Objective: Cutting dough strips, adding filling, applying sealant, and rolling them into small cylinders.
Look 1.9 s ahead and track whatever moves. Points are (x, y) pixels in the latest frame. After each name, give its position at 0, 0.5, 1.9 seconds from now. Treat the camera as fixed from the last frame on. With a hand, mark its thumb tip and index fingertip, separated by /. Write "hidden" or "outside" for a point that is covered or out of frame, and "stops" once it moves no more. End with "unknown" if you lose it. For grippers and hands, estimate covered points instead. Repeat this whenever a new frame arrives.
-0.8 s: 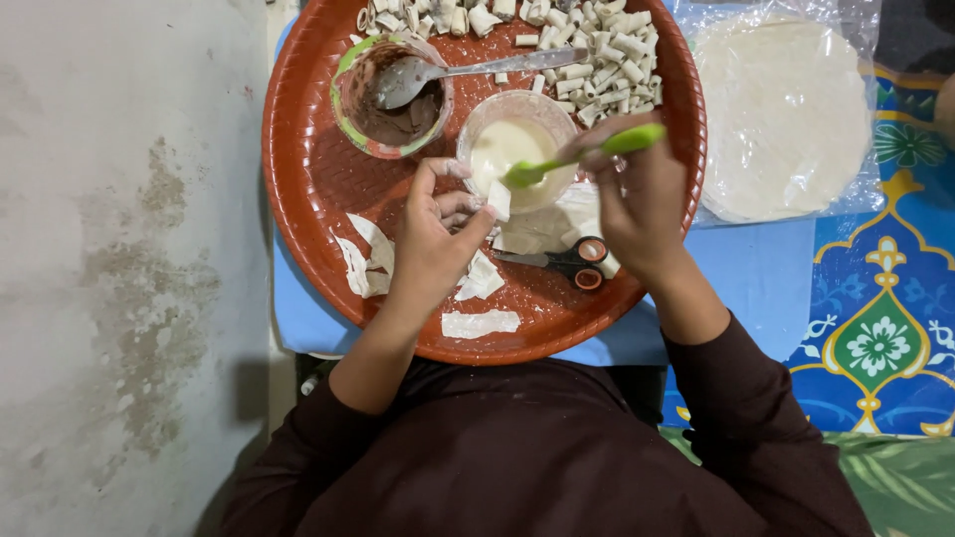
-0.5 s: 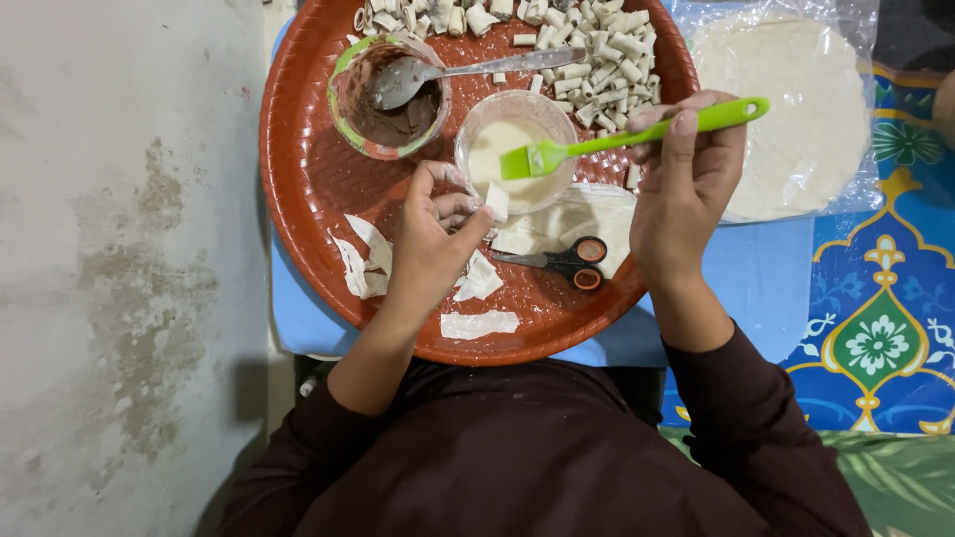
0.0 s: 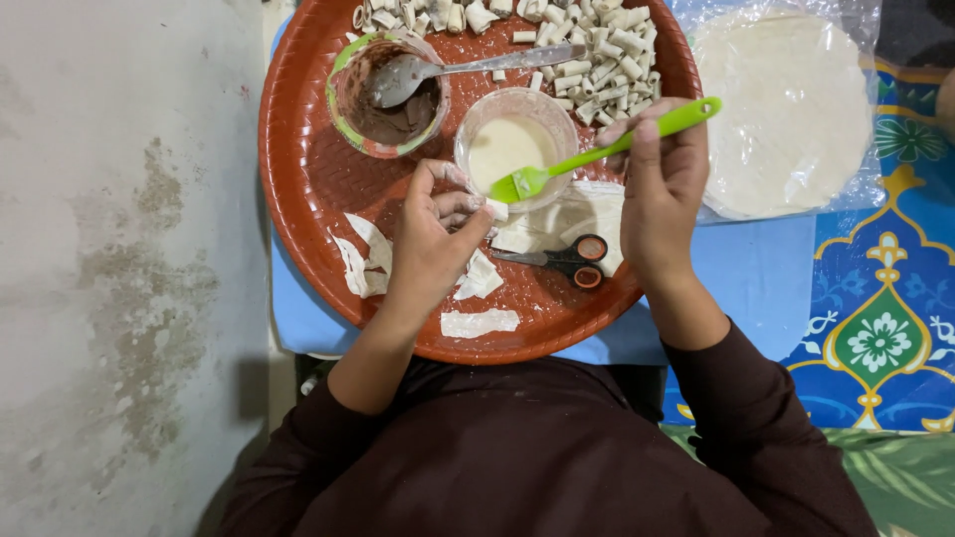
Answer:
green silicone pastry brush: (604, 151) (597, 158) (582, 140)
right hand: (651, 122)/(647, 116) (646, 123)/(643, 122) (597, 140)/(690, 87)

